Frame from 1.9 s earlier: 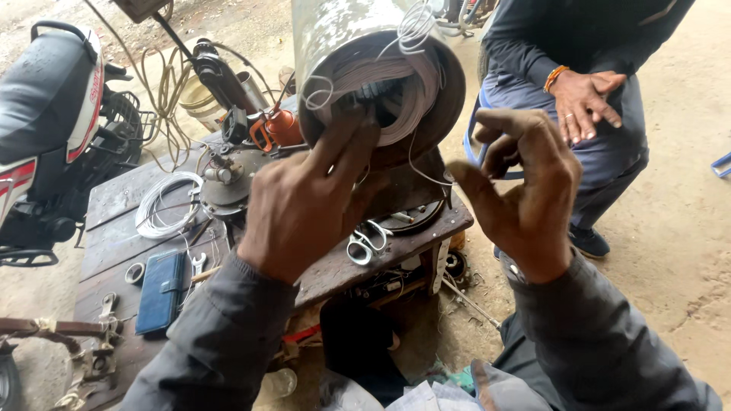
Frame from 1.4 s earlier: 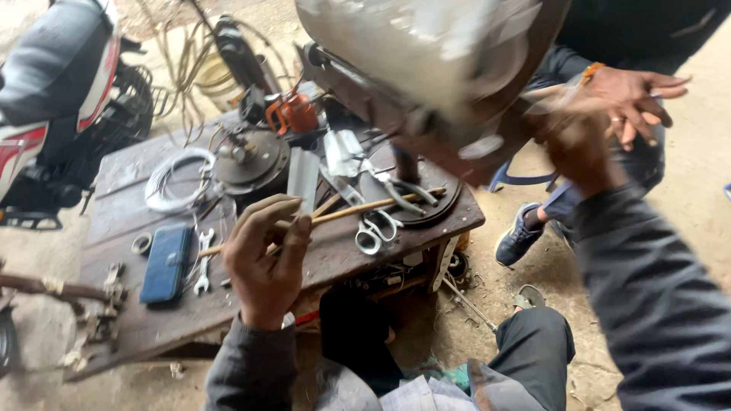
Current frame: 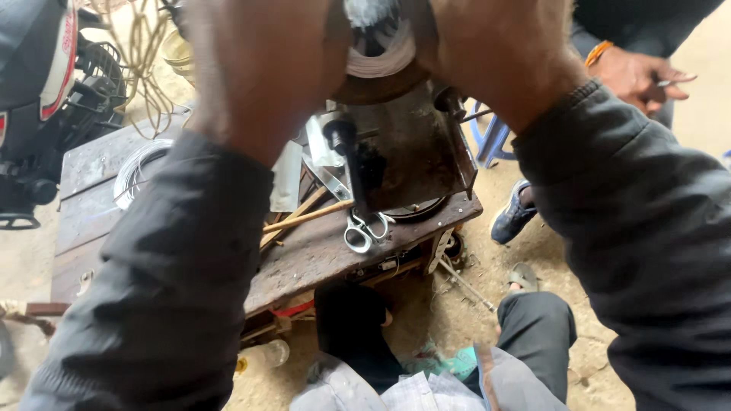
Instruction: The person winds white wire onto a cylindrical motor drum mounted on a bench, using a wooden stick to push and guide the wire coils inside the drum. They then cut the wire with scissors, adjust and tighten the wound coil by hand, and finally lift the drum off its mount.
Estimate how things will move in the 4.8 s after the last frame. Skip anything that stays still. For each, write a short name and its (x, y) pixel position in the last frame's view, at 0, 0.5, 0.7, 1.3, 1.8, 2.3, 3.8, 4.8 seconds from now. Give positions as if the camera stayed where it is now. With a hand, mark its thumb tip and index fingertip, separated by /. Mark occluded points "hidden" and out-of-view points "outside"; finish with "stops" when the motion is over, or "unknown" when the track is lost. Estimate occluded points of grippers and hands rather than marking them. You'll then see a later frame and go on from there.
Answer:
cylindrical metal motor drum: (377, 40) (347, 26) (344, 18) (384, 1) (403, 3) (400, 4) outside (345, 18)
rusty metal swivel mount: (405, 154) (405, 154) (405, 154) (405, 154) (405, 154) (405, 154) (405, 154) (359, 178)
white wire winding: (377, 51) (353, 39) (347, 19) outside (397, 6) (391, 7) hidden (303, 111)
left hand: outside/(311, 16) (307, 40)/outside (357, 94)/(340, 51) (367, 58)/(359, 64) (389, 45)/(334, 2) (399, 55)/(339, 7) (530, 90)/(504, 15) unknown
right hand: (432, 12)/(440, 3) (410, 34)/(416, 4) (404, 51)/(400, 40) (413, 64)/(424, 66) (412, 12)/outside (394, 25)/outside (548, 41)/(536, 20) (405, 192)/(419, 159)

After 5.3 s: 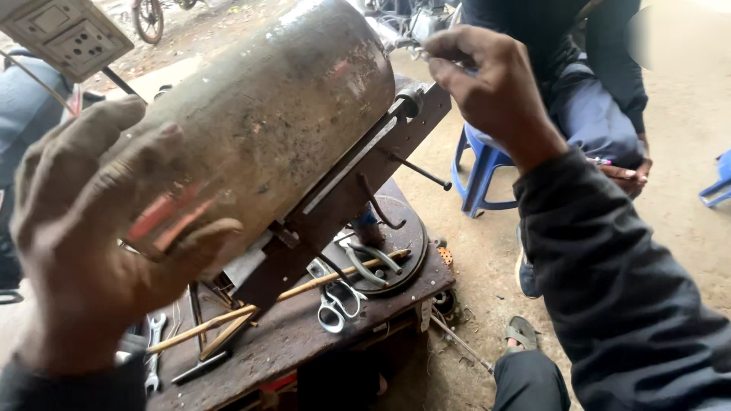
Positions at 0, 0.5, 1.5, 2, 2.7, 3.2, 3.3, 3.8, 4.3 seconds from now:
cylindrical metal motor drum: (251, 131) (239, 98) (255, 97) (263, 97) (263, 95) (264, 97) (266, 96) (261, 143) (277, 184)
rusty metal swivel mount: (337, 205) (342, 192) (341, 190) (341, 190) (341, 190) (341, 190) (341, 190) (352, 185) (330, 247)
white wire winding: (306, 155) (343, 100) (367, 93) (369, 97) (369, 97) (373, 96) (373, 95) (327, 142) (274, 196)
left hand: (228, 228)/(157, 140) (194, 173)/(145, 48) (219, 167)/(164, 43) (223, 163)/(169, 42) (228, 163)/(171, 41) (232, 163)/(172, 42) (232, 161)/(171, 44) (269, 228)/(178, 127) (206, 189)/(171, 167)
right hand: (432, 66)/(426, 52) (382, 145)/(368, 128) (395, 6)/(408, 14) (412, 44)/(412, 42) (403, 132)/(409, 86) (398, 131)/(406, 108) (382, 105)/(385, 93) (505, 141)/(509, 127) (336, 267)/(368, 162)

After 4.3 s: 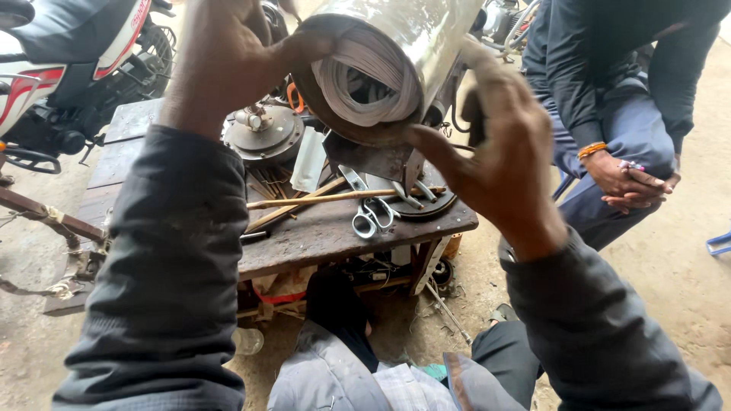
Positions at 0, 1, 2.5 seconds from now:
cylindrical metal motor drum: (383, 57) (418, 85) hidden
rusty metal swivel mount: (383, 154) (427, 165) (427, 165)
white wire winding: (365, 78) (414, 82) hidden
left hand: (323, 47)/(290, 29) (399, 113)/(410, 92) (401, 113)/(398, 107)
right hand: (414, 132)/(466, 51) (464, 133)/(455, 124) (445, 131)/(450, 116)

